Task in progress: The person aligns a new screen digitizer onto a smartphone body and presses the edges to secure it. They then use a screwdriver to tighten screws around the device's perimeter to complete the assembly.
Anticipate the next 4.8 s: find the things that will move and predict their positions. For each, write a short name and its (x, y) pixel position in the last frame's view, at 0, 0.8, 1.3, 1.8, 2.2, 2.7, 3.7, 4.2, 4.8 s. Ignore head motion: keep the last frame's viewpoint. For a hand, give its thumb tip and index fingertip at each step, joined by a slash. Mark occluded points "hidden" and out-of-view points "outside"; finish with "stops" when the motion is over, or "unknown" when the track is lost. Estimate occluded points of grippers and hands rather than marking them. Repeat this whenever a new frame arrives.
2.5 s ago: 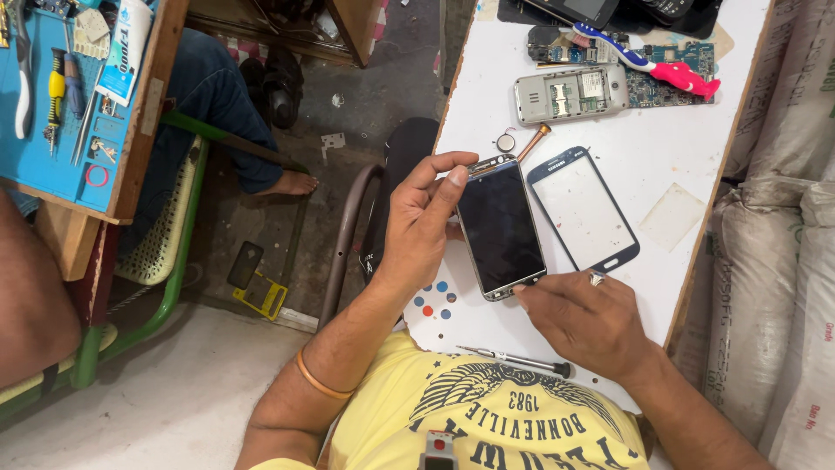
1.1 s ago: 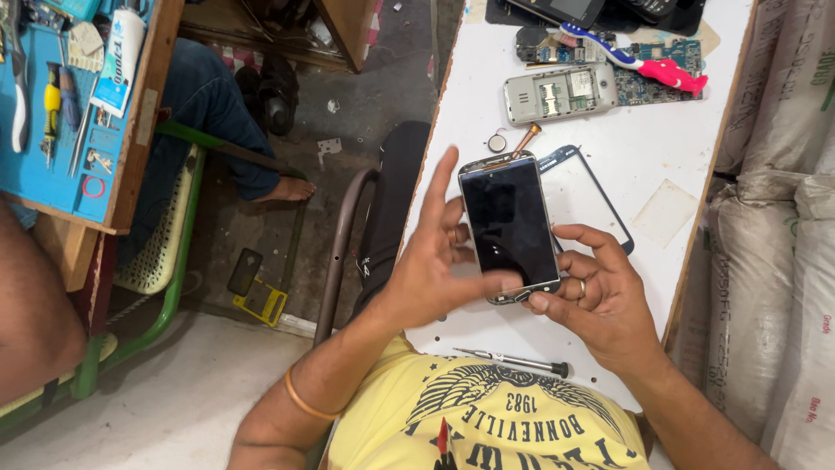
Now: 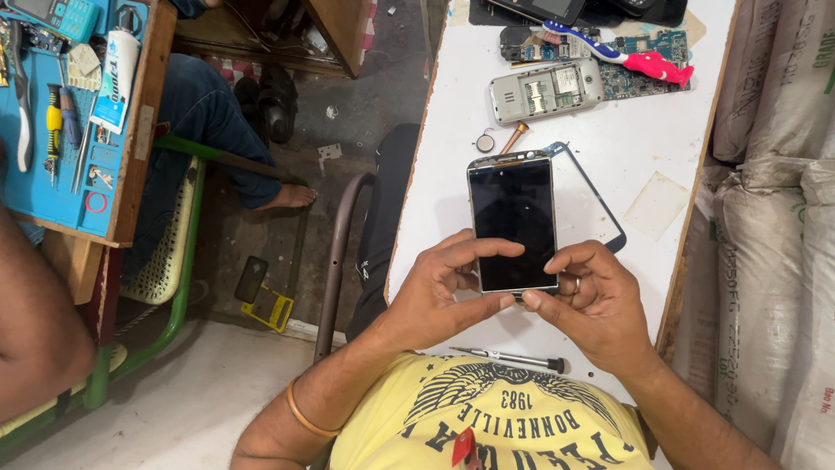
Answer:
smartphone body with black display: (513, 225) (507, 222) (505, 221) (505, 221) (503, 221) (504, 221) (475, 225) (464, 224) (466, 220)
dark-framed Samsung glass digitizer: (574, 204) (574, 204) (574, 204) (574, 204) (574, 204) (574, 204) (574, 204) (559, 223) (612, 232)
left hand: (514, 305)/(522, 252) (510, 297)/(514, 254) (510, 291)/(510, 246) (511, 289)/(508, 244) (511, 288)/(501, 232) (509, 283)/(486, 203) (389, 170)/(488, 149) (367, 176)/(470, 142) (371, 172)/(477, 135)
right hand: (537, 297)/(551, 270) (537, 293)/(549, 267) (541, 283)/(543, 255) (534, 288)/(543, 255) (533, 284)/(539, 255) (537, 284)/(539, 251) (546, 288)/(558, 272) (549, 273)/(585, 215) (617, 284)/(654, 229)

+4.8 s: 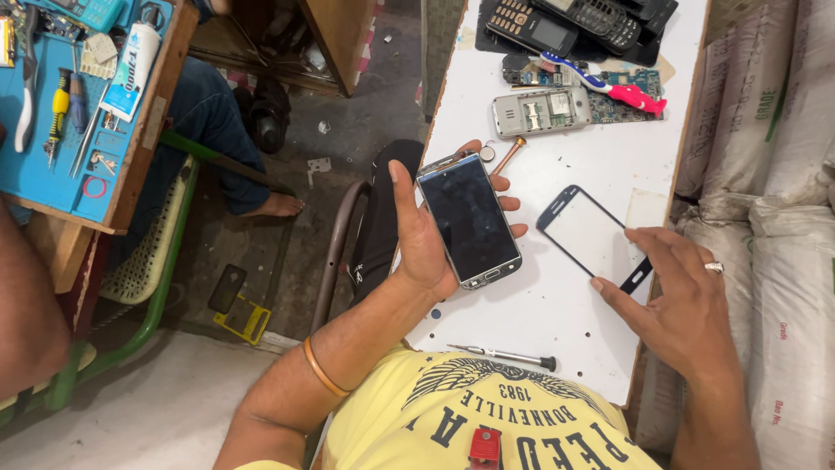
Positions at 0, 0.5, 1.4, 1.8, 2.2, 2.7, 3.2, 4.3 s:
smartphone body with black display: (468, 219) (467, 216) (466, 225) (471, 231) (478, 234) (482, 232) (480, 236) (472, 223)
dark-framed Samsung glass digitizer: (595, 242) (597, 231) (583, 235) (601, 220) (553, 206) (496, 222) (482, 232) (475, 220)
left hand: (385, 168)/(480, 144) (386, 164)/(477, 142) (387, 164)/(475, 147) (399, 168)/(484, 153) (407, 172)/(494, 159) (415, 167)/(504, 169) (425, 169)/(494, 157) (394, 169)/(457, 135)
right hand: (600, 287)/(633, 237) (597, 288)/(648, 240) (629, 280)/(639, 256) (629, 264)/(640, 253) (579, 261)/(577, 232) (520, 275)/(501, 252) (498, 306)/(488, 270) (492, 307)/(527, 237)

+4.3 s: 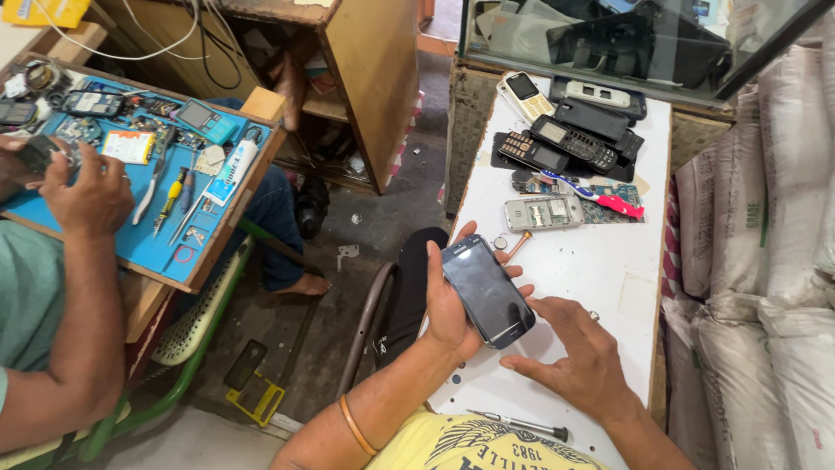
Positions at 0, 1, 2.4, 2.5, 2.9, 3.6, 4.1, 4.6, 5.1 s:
smartphone body with black display: (487, 291) (484, 289) (496, 286) (498, 286) (495, 284) (503, 273) (527, 258) (529, 264) (534, 267)
dark-framed Samsung glass digitizer: (488, 291) (485, 289) (496, 286) (498, 286) (495, 284) (503, 273) (527, 258) (529, 264) (534, 267)
left hand: (426, 246)/(475, 223) (421, 250)/(471, 223) (478, 239)/(503, 219) (485, 240)/(506, 218) (483, 246)/(495, 213) (503, 263)/(501, 233) (519, 281)/(520, 256) stops
right hand: (505, 364)/(532, 302) (496, 353)/(516, 299) (527, 333)/(520, 303) (528, 333)/(520, 302) (528, 335)/(522, 294) (535, 325)/(530, 287) (550, 315)/(550, 277) (555, 310)/(542, 288) (557, 308)/(548, 298)

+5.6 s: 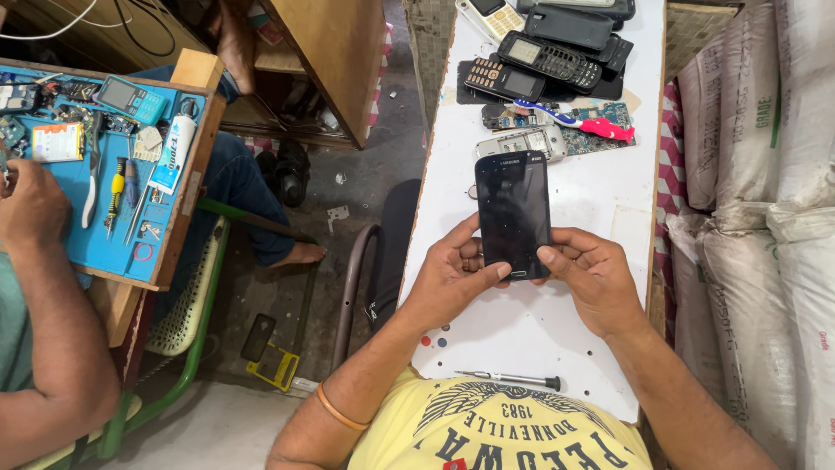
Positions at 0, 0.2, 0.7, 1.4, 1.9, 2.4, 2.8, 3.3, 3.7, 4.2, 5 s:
smartphone body with black display: (514, 217) (511, 218) (510, 215) (504, 219) (506, 224) (505, 228) (504, 230) (503, 233) (511, 223) (511, 218) (507, 229)
dark-framed Samsung glass digitizer: (514, 217) (511, 218) (510, 215) (504, 219) (506, 224) (505, 228) (504, 230) (508, 233) (513, 223) (515, 218) (510, 229)
left hand: (506, 269)/(497, 208) (504, 273)/(495, 208) (506, 275)/(488, 203) (505, 282)/(484, 214) (512, 281)/(484, 213) (504, 283)/(476, 215) (504, 285)/(478, 217) (505, 292)/(479, 220) (505, 281)/(485, 218) (494, 277)/(481, 223) (485, 263)/(480, 221)
right hand: (546, 253)/(534, 241) (543, 260)/(533, 238) (528, 276)/(533, 223) (542, 263)/(534, 232) (527, 278)/(529, 235) (519, 281)/(527, 234) (520, 276)/(525, 238) (520, 280)/(523, 241) (526, 273)/(530, 235) (534, 273)/(535, 233) (524, 286)/(549, 217)

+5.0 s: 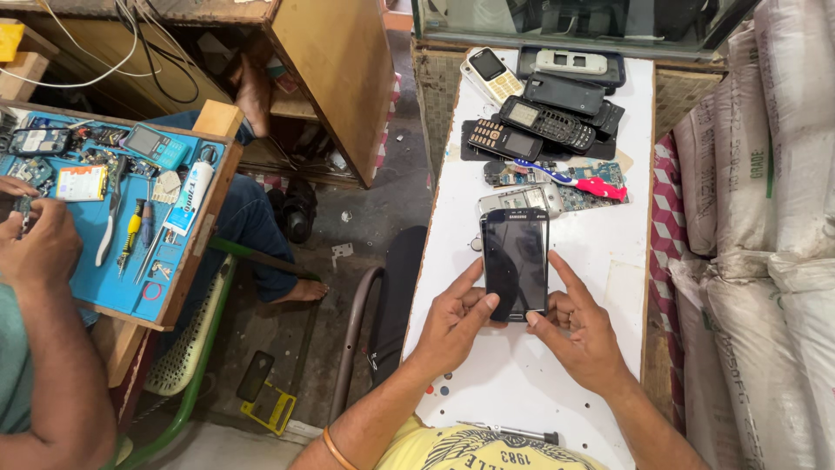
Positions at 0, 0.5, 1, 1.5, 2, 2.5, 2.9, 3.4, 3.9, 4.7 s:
smartphone body with black display: (514, 265) (514, 268) (510, 264) (507, 264) (518, 278) (517, 281) (516, 283) (518, 285) (515, 287) (524, 305)
dark-framed Samsung glass digitizer: (517, 265) (514, 268) (510, 264) (507, 264) (518, 278) (517, 281) (516, 283) (518, 285) (515, 287) hidden
left hand: (492, 298)/(487, 257) (492, 303)/(489, 259) (497, 309)/(488, 256) (501, 319)/(484, 254) (502, 326)/(490, 262) (482, 294)/(494, 268) (484, 295)/(494, 278) (482, 294)/(495, 277) (481, 293)/(493, 276) (482, 312)/(497, 291)
right hand: (531, 321)/(554, 254) (531, 320)/(548, 255) (531, 320)/(545, 255) (530, 320)/(542, 257) (547, 301)/(536, 284) (547, 304)/(536, 289) (547, 307)/(535, 291) (552, 306)/(536, 297) (545, 310)/(532, 299) (538, 323)/(537, 296)

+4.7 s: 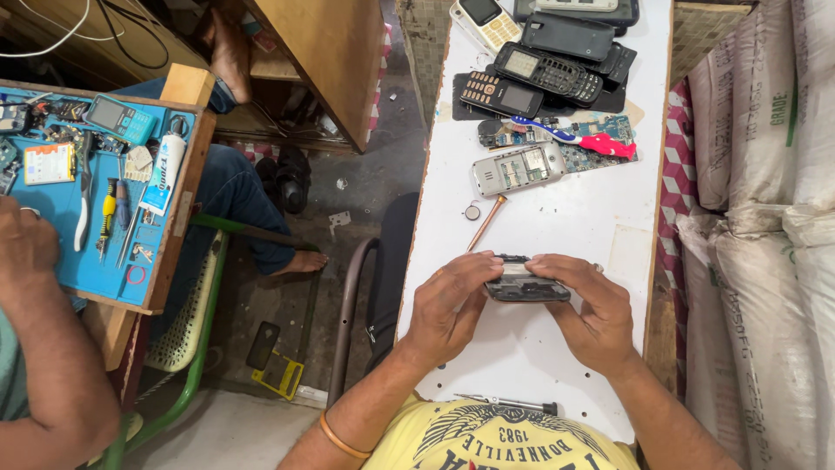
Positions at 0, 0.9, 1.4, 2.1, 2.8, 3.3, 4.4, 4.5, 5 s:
dark-framed Samsung glass digitizer: hidden hidden hidden hidden (536, 275) (528, 291) hidden hidden (516, 272)
left hand: (481, 289)/(496, 268) (499, 302)/(505, 284) (514, 313)/(515, 296) (517, 313)/(516, 296) (521, 277)/(523, 261) (511, 255)/(514, 244) (514, 324)/(518, 307) (497, 307)/(499, 288) (475, 270)/(450, 220)
right hand: (541, 298)/(539, 271) (546, 309)/(570, 261) (543, 314)/(548, 296) (540, 313)/(545, 300) (541, 282)/(547, 258) (555, 260)/(546, 251) (555, 331)/(556, 297) (554, 324)/(558, 279) (530, 288)/(535, 268)

